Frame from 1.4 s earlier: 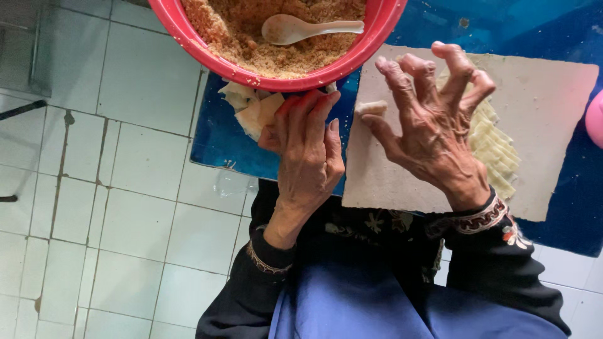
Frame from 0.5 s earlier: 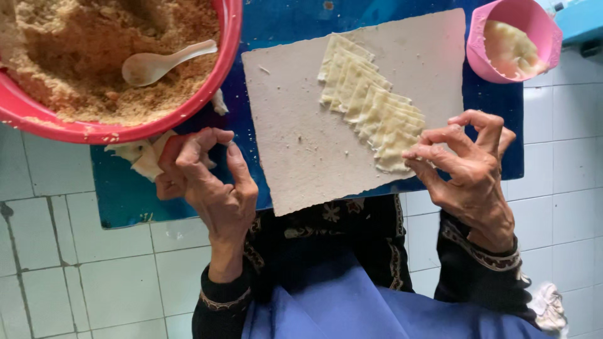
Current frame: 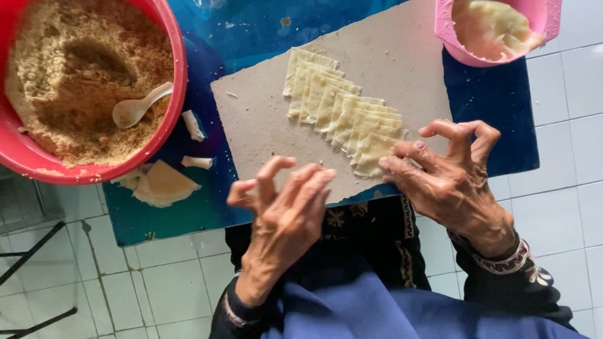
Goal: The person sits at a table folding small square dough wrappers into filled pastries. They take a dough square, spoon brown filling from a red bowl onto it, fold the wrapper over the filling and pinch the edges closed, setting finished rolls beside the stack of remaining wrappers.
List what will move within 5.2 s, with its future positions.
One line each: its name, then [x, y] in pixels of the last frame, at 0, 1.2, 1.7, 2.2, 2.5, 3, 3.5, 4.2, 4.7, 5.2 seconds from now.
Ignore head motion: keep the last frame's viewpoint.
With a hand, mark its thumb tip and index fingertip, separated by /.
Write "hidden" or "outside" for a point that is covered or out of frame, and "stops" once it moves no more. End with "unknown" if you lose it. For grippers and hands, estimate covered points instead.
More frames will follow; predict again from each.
white plastic spoon: [141, 105] [141, 105] [141, 105] [130, 107] [120, 107] [187, 108] [302, 161] [301, 165] [132, 124] [133, 106]
square dough wrapper: [374, 158] [270, 171] [271, 178] [271, 181] [272, 195] [283, 173] stops
left hand: [321, 188]/[324, 172] [261, 190]/[255, 181] [261, 202]/[248, 200] [249, 202]/[235, 189] [248, 204]/[232, 186] [251, 200]/[232, 181] [256, 195]/[239, 177] [258, 195]/[239, 180] [256, 197]/[235, 181] [255, 200]/[237, 188]
right hand: [389, 173]/[385, 161] [281, 192]/[272, 179] [202, 135]/[188, 126] [123, 114]/[134, 102] [92, 102]/[110, 103] [183, 103]/[181, 104] [314, 156]/[308, 153] [320, 164]/[311, 162] [133, 135]/[101, 116] [307, 168]/[304, 156]

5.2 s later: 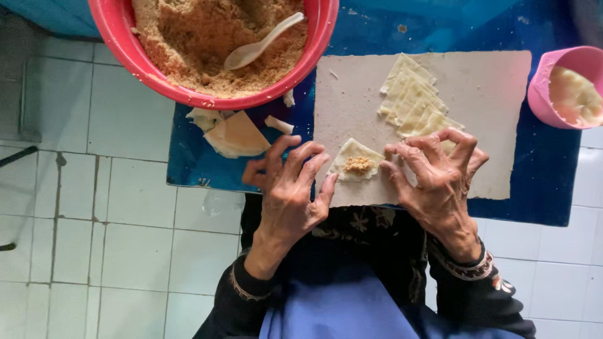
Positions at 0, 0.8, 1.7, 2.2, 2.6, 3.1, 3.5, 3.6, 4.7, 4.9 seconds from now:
square dough wrapper: [356, 161] [356, 160] [353, 157] [354, 158] [354, 157] [354, 155] [352, 152] [352, 152] [350, 146] [350, 145]
left hand: [332, 178]/[325, 160] [346, 176]/[350, 166] [348, 176]/[352, 166] [349, 175]/[346, 162] [349, 171]/[349, 169] [349, 170]/[351, 165] [345, 165]/[344, 160] [344, 164]/[342, 159] [340, 161]/[346, 151] [343, 159]/[349, 149]
right hand: [386, 164]/[391, 152] [378, 178]/[374, 162] [372, 176]/[365, 163] [369, 176]/[366, 160] [370, 178]/[366, 162] [372, 175]/[364, 160] [368, 161]/[359, 155] [365, 160]/[358, 155] [361, 156]/[359, 146] [360, 156]/[359, 146]

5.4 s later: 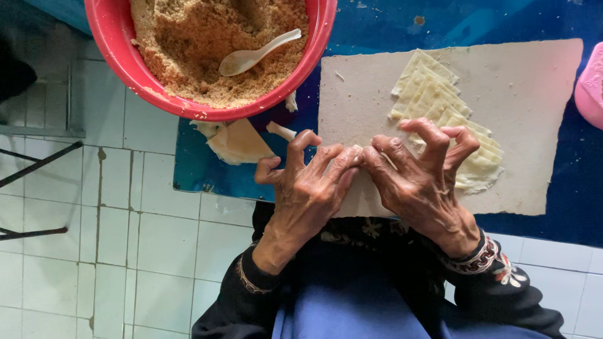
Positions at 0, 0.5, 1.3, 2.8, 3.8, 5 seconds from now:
square dough wrapper: [359, 152] [358, 152] [346, 142] [298, 119] stops
square dough wrapper: hidden hidden [467, 166] [474, 171] [486, 134] [345, 181]
left hand: [346, 169]/[351, 154] [342, 165]/[351, 153] [317, 151]/[323, 129] [322, 156]/[312, 130] [399, 194]/[404, 153] [346, 198]/[337, 153]
right hand: [370, 162]/[366, 154] [370, 156]/[366, 152] [343, 162]/[352, 121] [470, 184]/[474, 183] [477, 135]/[486, 133] [279, 44]/[289, 33]

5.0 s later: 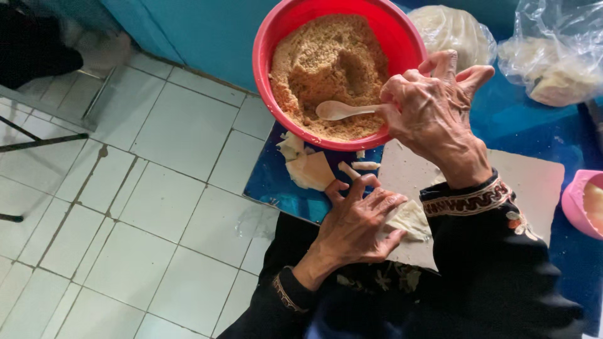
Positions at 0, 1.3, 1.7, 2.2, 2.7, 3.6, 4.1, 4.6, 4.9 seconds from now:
white plastic spoon: [351, 110] [330, 96] [375, 107] [447, 208] [427, 222] [426, 223] [363, 119] [351, 116] [351, 116]
square dough wrapper: [409, 220] [390, 216] [405, 220] [420, 218] [425, 218] [419, 219] [419, 219] [419, 219] [425, 220]
left hand: [401, 237]/[403, 198] [395, 234]/[391, 201] [394, 231]/[394, 200] [396, 231]/[399, 206] [398, 232]/[401, 208] [390, 226]/[393, 209] [391, 229]/[391, 213] [391, 223]/[393, 218] [400, 228]/[400, 217]
right hand: [380, 109]/[389, 105] [337, 90]/[343, 96] [393, 104]/[388, 108] [467, 216]/[470, 207] [457, 228]/[460, 223] [452, 226]/[454, 224] [418, 135]/[407, 121] [443, 220]/[449, 216] [439, 234]/[447, 230]

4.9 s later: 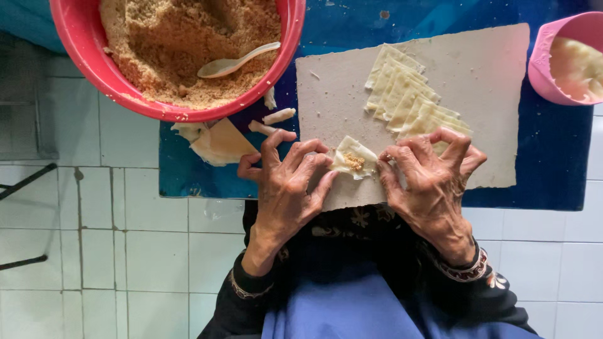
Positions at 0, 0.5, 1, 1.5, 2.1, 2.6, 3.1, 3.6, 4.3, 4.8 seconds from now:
square dough wrapper: [355, 159] [358, 156] [356, 154] [346, 156] [345, 155] [343, 156] [345, 155] stops
left hand: [334, 175]/[327, 165] [347, 180]/[339, 165] [338, 165]/[336, 159] [338, 173]/[330, 149] [336, 176]/[330, 151] [334, 174]/[328, 153] [337, 173]/[328, 154] [340, 176]/[336, 161] [341, 176]/[345, 167] [342, 173]/[341, 163]
right hand: [382, 165]/[387, 158] [376, 171]/[377, 160] [366, 171]/[368, 157] [362, 174]/[356, 166] [361, 175]/[350, 167] [361, 179]/[346, 169] [360, 173]/[353, 163] [360, 175]/[353, 166] [363, 175]/[353, 163] [358, 178]/[354, 165]

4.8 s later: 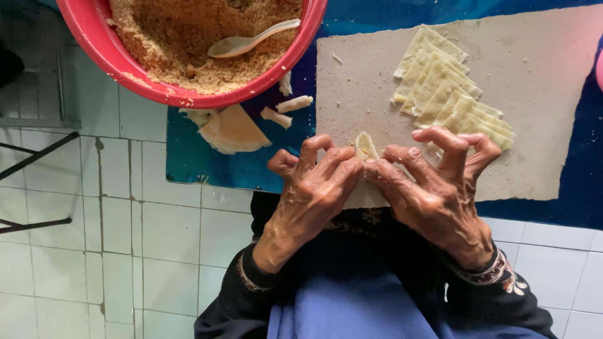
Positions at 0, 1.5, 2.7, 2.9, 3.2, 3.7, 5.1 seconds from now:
square dough wrapper: [366, 151] [363, 145] [365, 142] [365, 140] [364, 138] [358, 133] [283, 88]
left hand: [359, 173]/[359, 162] [359, 164]/[359, 153] [352, 161]/[358, 146] [351, 152]/[358, 138] [342, 155]/[357, 137] [333, 141]/[334, 114] [260, 124]/[239, 110]
right hand: [376, 179]/[372, 165] [378, 156]/[377, 145] [375, 152]/[374, 145] [376, 148]/[374, 142] [380, 140]/[373, 138] [354, 155]/[370, 117] [296, 104]/[284, 78]

